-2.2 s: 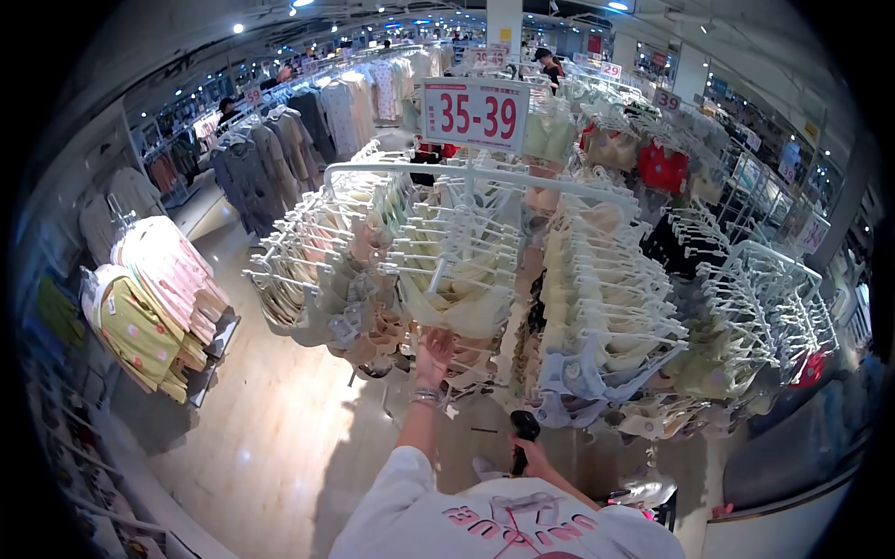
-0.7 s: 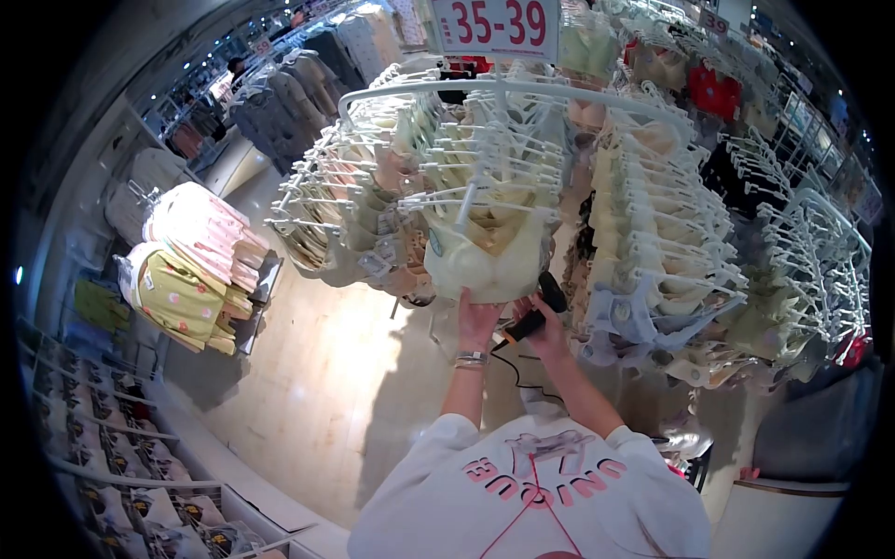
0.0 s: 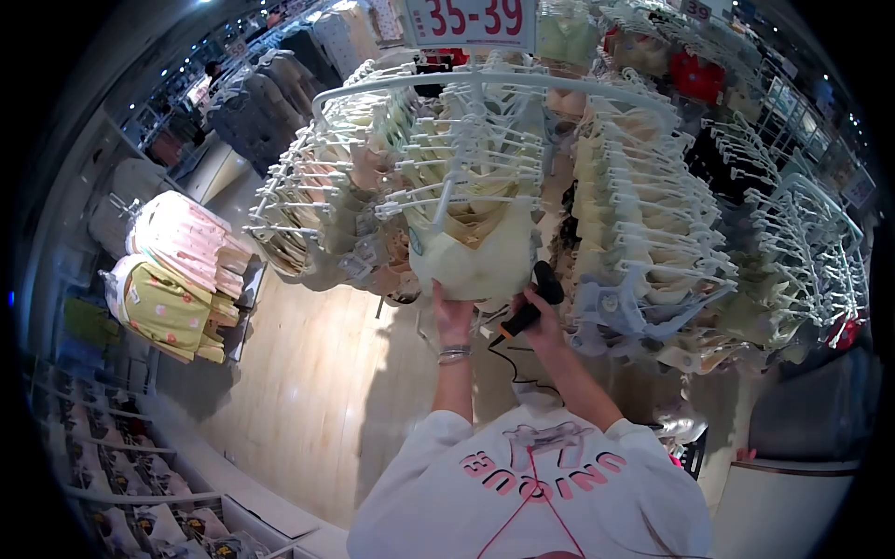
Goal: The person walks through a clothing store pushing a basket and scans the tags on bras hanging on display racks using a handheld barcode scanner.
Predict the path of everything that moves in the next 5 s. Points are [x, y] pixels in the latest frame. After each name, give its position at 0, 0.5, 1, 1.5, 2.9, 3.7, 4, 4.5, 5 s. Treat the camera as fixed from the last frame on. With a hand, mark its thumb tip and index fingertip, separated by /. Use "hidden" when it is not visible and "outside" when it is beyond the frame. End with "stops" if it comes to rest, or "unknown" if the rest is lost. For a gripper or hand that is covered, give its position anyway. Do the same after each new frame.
black handheld barcode scanner: [537, 298] [539, 300] [541, 303] [535, 314] [557, 397] [568, 421] [572, 424] [614, 407] [634, 400]
left hand: [433, 281]/[445, 265] [470, 286]/[482, 280] [473, 285]/[481, 291] [454, 285]/[460, 282] [469, 289]/[476, 282] [499, 343]/[506, 338] [502, 335]/[508, 334] [614, 356]/[610, 352] [620, 354]/[614, 331]
right hand: [529, 291]/[531, 289] [532, 296]/[529, 285] [530, 302]/[529, 289] [524, 315]/[526, 307] [555, 416]/[560, 401] [570, 433]/[574, 425] [574, 436]/[576, 429] [610, 421]/[612, 416] [628, 411]/[632, 406]

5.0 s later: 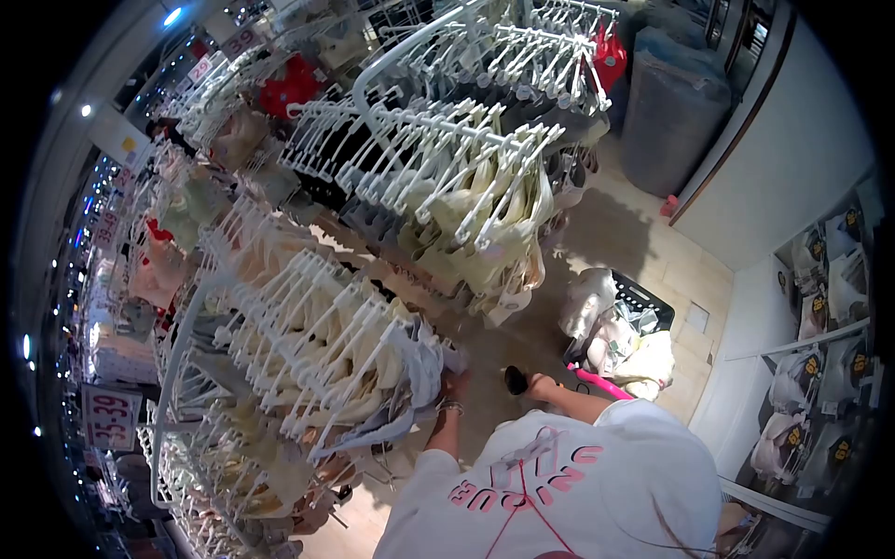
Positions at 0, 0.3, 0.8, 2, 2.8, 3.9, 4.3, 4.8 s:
black handheld barcode scanner: [517, 380] [503, 364] [499, 373] [502, 382] [491, 398] [490, 407] stops
lavender bra: [450, 362] [461, 373] [468, 386] [467, 395] [452, 398] [453, 406] stops
left hand: [465, 371]/[441, 364] [465, 378]/[444, 371] [468, 371]/[454, 375] [466, 394]/[439, 379] [435, 426]/[458, 417] [429, 407]/[433, 402] [432, 402]/[417, 397] [422, 404]/[409, 401]
right hand: [522, 396]/[524, 382] [502, 380]/[505, 368] [486, 384]/[491, 383] [490, 389]/[490, 392] [479, 393]/[480, 392] [474, 408]/[475, 407] stops

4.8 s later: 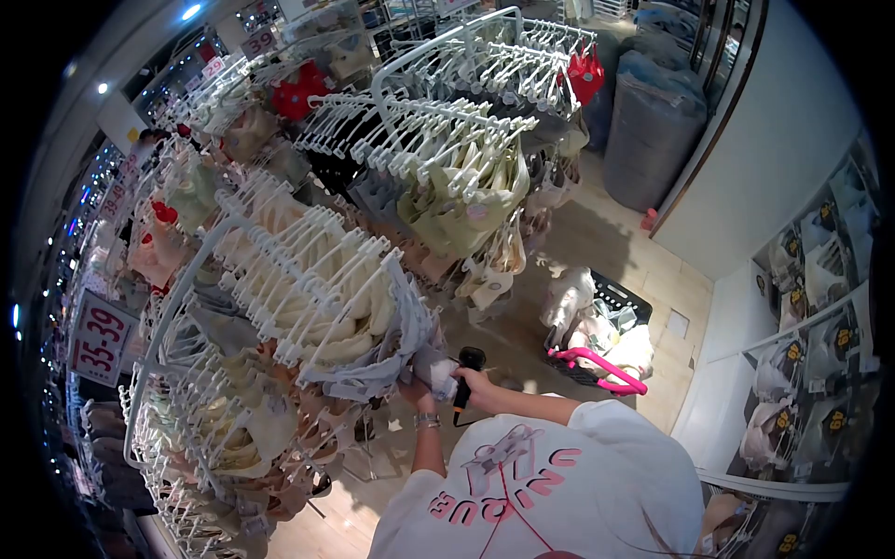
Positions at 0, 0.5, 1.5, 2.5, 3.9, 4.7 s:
left hand: [408, 369]/[396, 367] [426, 382]/[429, 381] [421, 381]/[426, 379] [425, 384]/[422, 387] [422, 389]/[411, 388] [418, 386]/[405, 387]

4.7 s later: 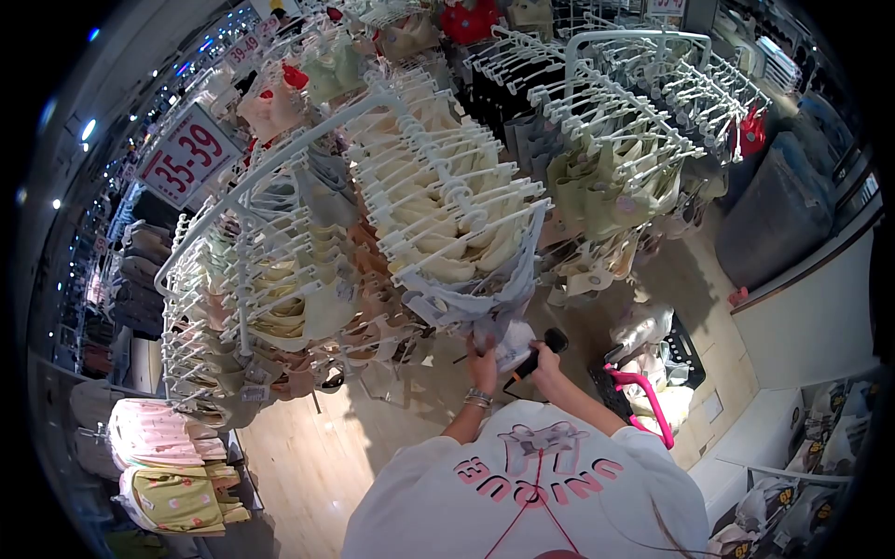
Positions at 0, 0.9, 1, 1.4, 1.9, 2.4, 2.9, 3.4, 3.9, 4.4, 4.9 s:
left hand: [490, 336]/[475, 331] [488, 338]/[467, 339] [487, 337]/[471, 336] [488, 336]/[480, 335] [487, 336]/[482, 335] [487, 341]/[484, 338] [486, 345]/[482, 340] [485, 341]/[484, 339] [481, 339]/[483, 335] [482, 349]/[500, 353] [487, 348]/[504, 353]

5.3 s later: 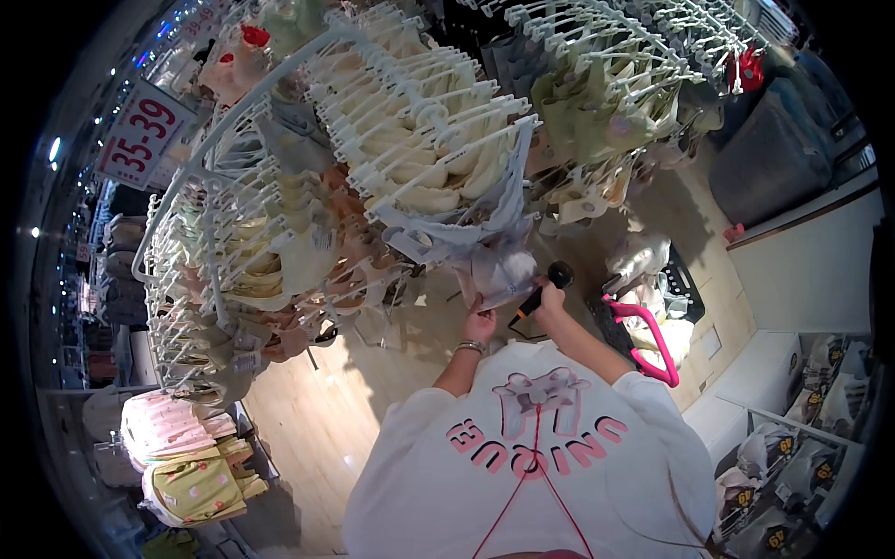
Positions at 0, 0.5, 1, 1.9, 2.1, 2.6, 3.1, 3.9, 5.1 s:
black handheld barcode scanner: [548, 286] [552, 290] [554, 305] [552, 333] [543, 340] [518, 330] [616, 322] [694, 351] [726, 307]
black shopping basket with pink handle: [652, 303] [652, 303] [652, 303] [652, 303] [652, 303] [652, 303] [652, 303] [661, 305] [702, 275]
lavender bra: [501, 273] [495, 278] [479, 252] stops
cream bra: [585, 198] [585, 198] [585, 198] [585, 198] [585, 198] [585, 198] [585, 198] [585, 198] [603, 187]
left hand: [477, 296]/[478, 295] [477, 299]/[478, 298] [470, 325]/[474, 326] [468, 372]/[468, 375] [465, 385]/[463, 386] [459, 398]/[458, 403] [516, 340]/[513, 342] [683, 324]/[670, 326] [638, 204]/[621, 202]
right hand: [536, 278]/[538, 278] [540, 283]/[543, 284] [543, 299]/[544, 298] [537, 341]/[540, 342] [530, 349]/[532, 350] [512, 347]/[516, 345] [606, 343]/[613, 331] [681, 359]/[696, 348] [715, 310]/[730, 301]

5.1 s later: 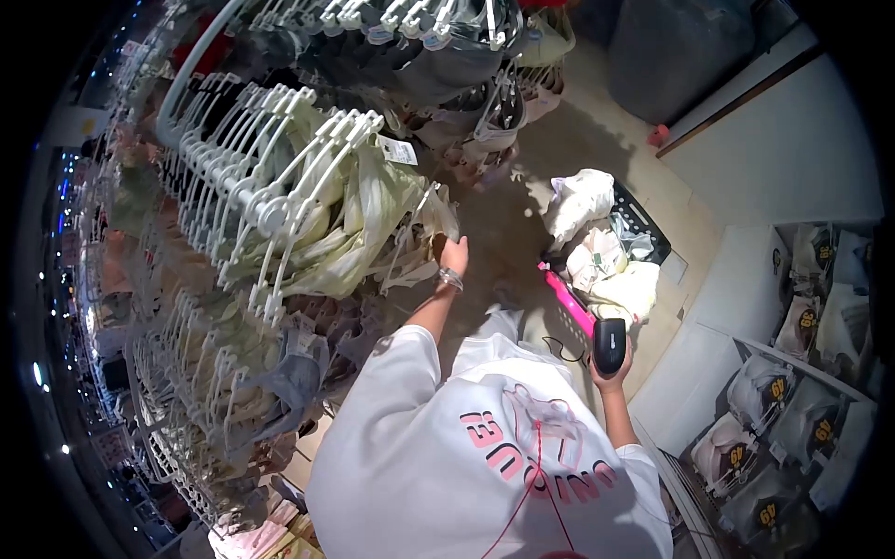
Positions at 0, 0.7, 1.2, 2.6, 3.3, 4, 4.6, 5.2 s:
black handheld barcode scanner: [608, 345] [608, 340] [612, 335] [455, 161] [453, 192] [463, 239] [513, 205] [558, 240]
black shopping basket with pink handle: [606, 254] [606, 254] [606, 254] [606, 254] [606, 254] [606, 254] [606, 254] [633, 228]
cream bra: [432, 231] [455, 233] [460, 237] [433, 234] [429, 246] stops
left hand: [471, 240]/[454, 241] [455, 236]/[447, 231] [449, 240]/[450, 239] [404, 251]/[408, 243] [371, 286]/[333, 296] [458, 397]/[443, 395] [449, 389]/[435, 389] [544, 266]/[545, 262]
right hand: [591, 355]/[615, 334] [605, 331]/[613, 316] [610, 326]/[617, 310] [478, 186]/[475, 173] [458, 224]/[450, 209] [474, 269]/[468, 257] [513, 229]/[517, 214] [568, 260]/[574, 244]

